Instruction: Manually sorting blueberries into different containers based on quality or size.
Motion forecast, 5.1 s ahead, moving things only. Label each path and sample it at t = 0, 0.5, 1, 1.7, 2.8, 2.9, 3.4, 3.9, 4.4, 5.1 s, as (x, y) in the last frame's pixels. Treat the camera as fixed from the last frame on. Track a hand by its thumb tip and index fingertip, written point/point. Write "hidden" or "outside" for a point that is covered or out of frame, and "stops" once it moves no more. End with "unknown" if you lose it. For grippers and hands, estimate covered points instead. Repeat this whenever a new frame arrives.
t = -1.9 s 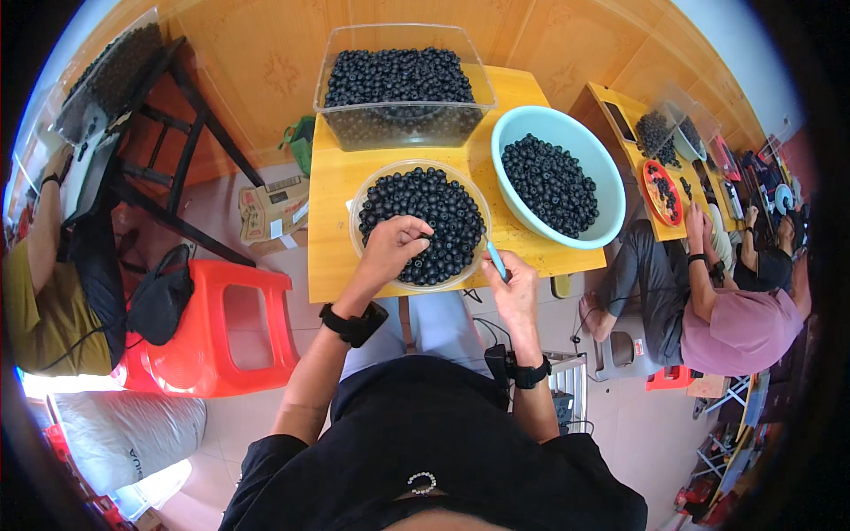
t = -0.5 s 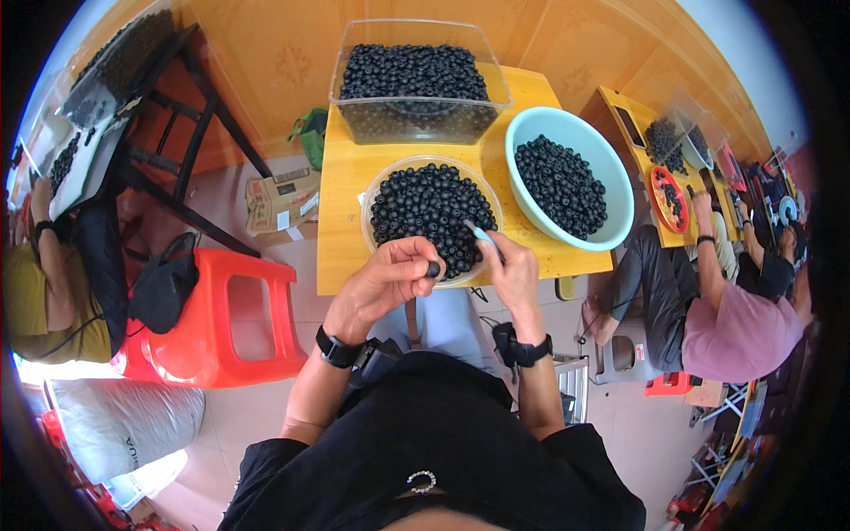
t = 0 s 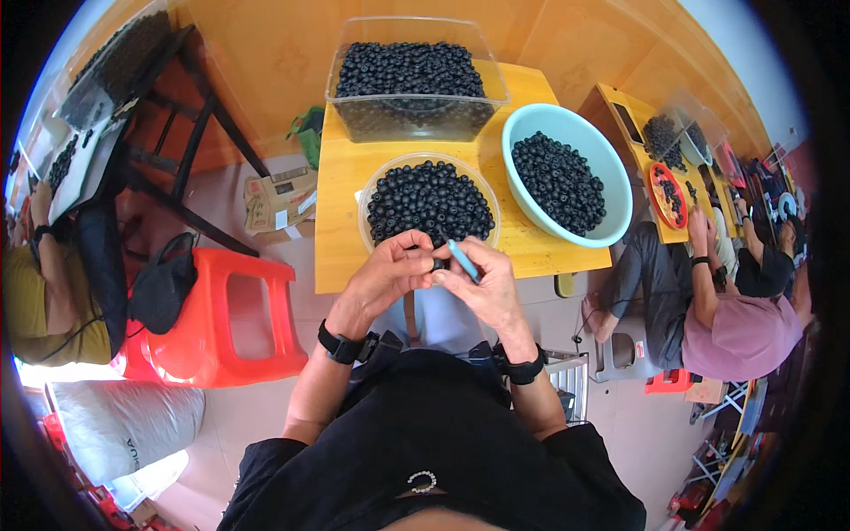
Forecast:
light blue utility knife: (462, 259) (460, 260) (585, 181) (519, 244) (496, 251) (497, 252) (502, 254) (490, 242) (442, 264) (440, 260)
left hand: (427, 259)/(427, 246) (428, 269)/(427, 258) (410, 237)/(406, 224) (426, 247)/(438, 223) (411, 245)/(413, 215) (416, 249)/(425, 224) (420, 245)/(428, 235) (400, 237)/(413, 222) (411, 249)/(418, 236) (406, 251)/(411, 242)
right hand: (437, 274)/(440, 253) (437, 271)/(435, 267) (554, 183)/(567, 164) (505, 245)/(505, 236) (485, 256)/(494, 240) (486, 255)/(495, 240) (493, 257)/(500, 242) (487, 250)/(489, 239) (441, 272)/(442, 261) (443, 263)/(445, 251)

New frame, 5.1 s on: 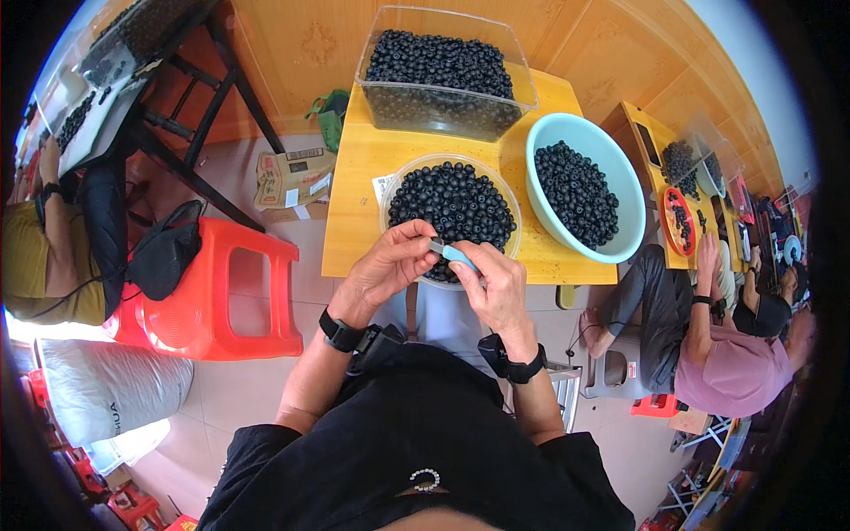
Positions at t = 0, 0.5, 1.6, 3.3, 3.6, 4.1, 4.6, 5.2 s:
light blue utility knife: (456, 256) (467, 254) (450, 259) (579, 222) (583, 229) (518, 248) (469, 261) (464, 263)
left hand: (423, 243)/(429, 234) (422, 241)/(427, 231) (419, 245)/(426, 236) (421, 247)/(417, 240) (433, 240)/(432, 231) (449, 247)/(450, 235) (436, 235)/(446, 230) (437, 239)/(448, 234)
right hand: (458, 260)/(461, 247) (466, 260)/(469, 249) (449, 269)/(453, 253) (542, 226)/(548, 211) (567, 227)/(576, 213) (506, 250)/(509, 242) (466, 266)/(468, 254) (466, 269)/(468, 256)

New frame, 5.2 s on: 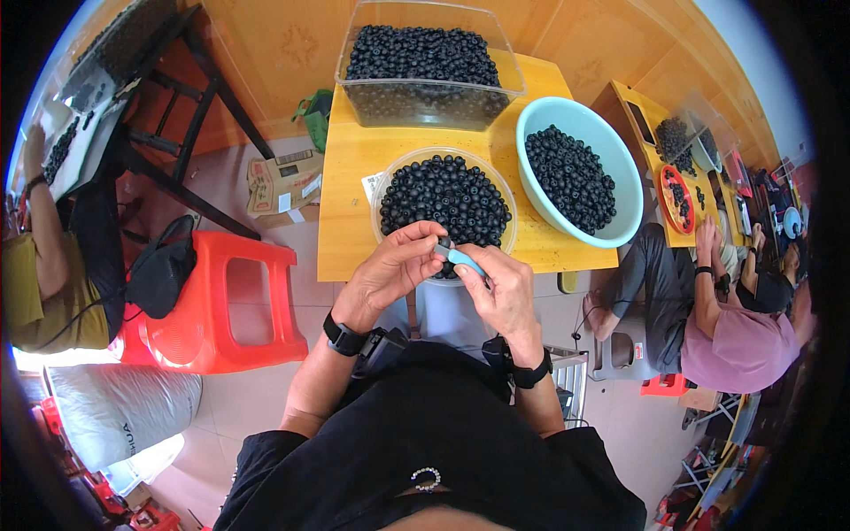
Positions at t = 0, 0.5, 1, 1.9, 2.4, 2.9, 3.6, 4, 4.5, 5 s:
light blue utility knife: (460, 259) (460, 259) (488, 247) (572, 220) hidden hidden (411, 280) (432, 311) (469, 400) (466, 396)
left hand: (430, 237)/(441, 230) (426, 242)/(437, 235) (426, 250)/(435, 239) (212, 62)/(456, 59) unknown
right hand: (462, 265)/(463, 251) (459, 266)/(462, 250) (473, 255)/(477, 238) (558, 219)/(570, 198) (548, 241)/(550, 241) (541, 245)/(543, 235) (422, 299)/(439, 260) (571, 330)/(573, 318) (548, 444)/(564, 435) (525, 444)/(550, 438)

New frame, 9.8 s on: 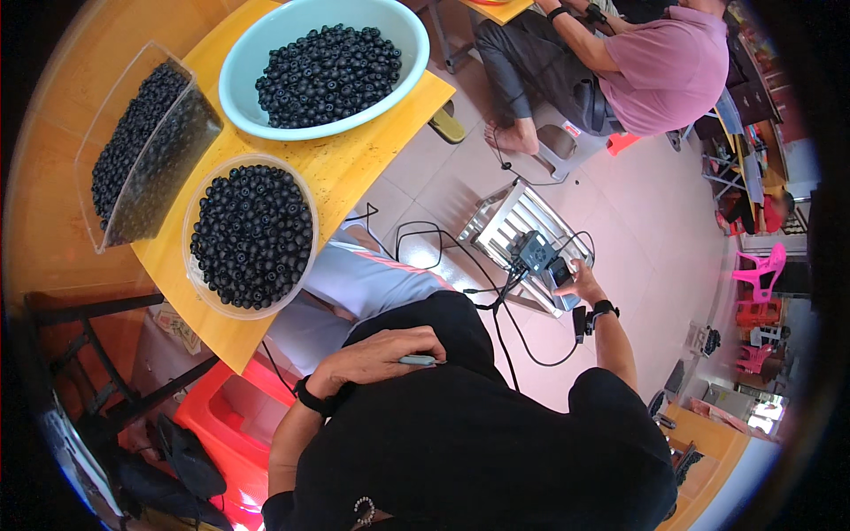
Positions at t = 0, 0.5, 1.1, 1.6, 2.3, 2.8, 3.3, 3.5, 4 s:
light blue utility knife: (417, 360) (417, 358) (387, 324) (266, 310) (295, 205) (272, 204) (274, 202) (271, 210) (254, 267)
dark round berry: hidden hidden hidden hidden hidden hidden (217, 276) (220, 275) (235, 275)
left hand: (426, 369)/(440, 358) (428, 367)/(451, 356) (410, 332)/(411, 341) (266, 288)/(275, 247) (241, 250)/(228, 242) (238, 247)/(229, 244) (205, 276)/(211, 261) (209, 283)/(211, 263) (227, 285)/(225, 266)
right hand: (555, 294)/(571, 263) (570, 301)/(574, 278) (595, 185)/(601, 173) (310, 313)/(266, 277) (301, 225)/(293, 208) (284, 220)/(277, 203) (280, 221)/(275, 202) (277, 223)/(271, 208) (263, 269)/(256, 259)

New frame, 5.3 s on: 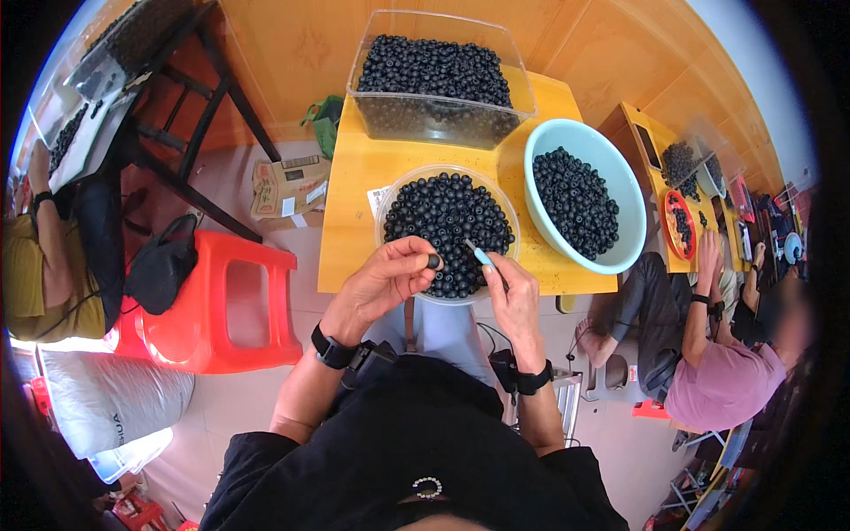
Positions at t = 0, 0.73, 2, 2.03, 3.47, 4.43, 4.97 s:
light blue utility knife: (482, 258) (460, 275) (518, 270) (515, 269) (457, 278) (459, 268) (454, 277)
dark round berry: (433, 262) (438, 288) hidden hidden hidden hidden hidden
dark round berry: hidden hidden (442, 245) (441, 245) (437, 266) (442, 274) (439, 285)
left hand: (423, 261)/(429, 251) (432, 282)/(432, 273) (438, 252)/(440, 240) (440, 253)/(441, 241) (424, 265)/(428, 258) (433, 271)/(432, 261) (432, 282)/(430, 272)
right hand: (488, 267)/(489, 254) (439, 289)/(438, 282) (506, 270)/(508, 261) (504, 271)/(506, 261) (454, 287)/(457, 271) (434, 283)/(440, 264) (435, 290)/(439, 281)

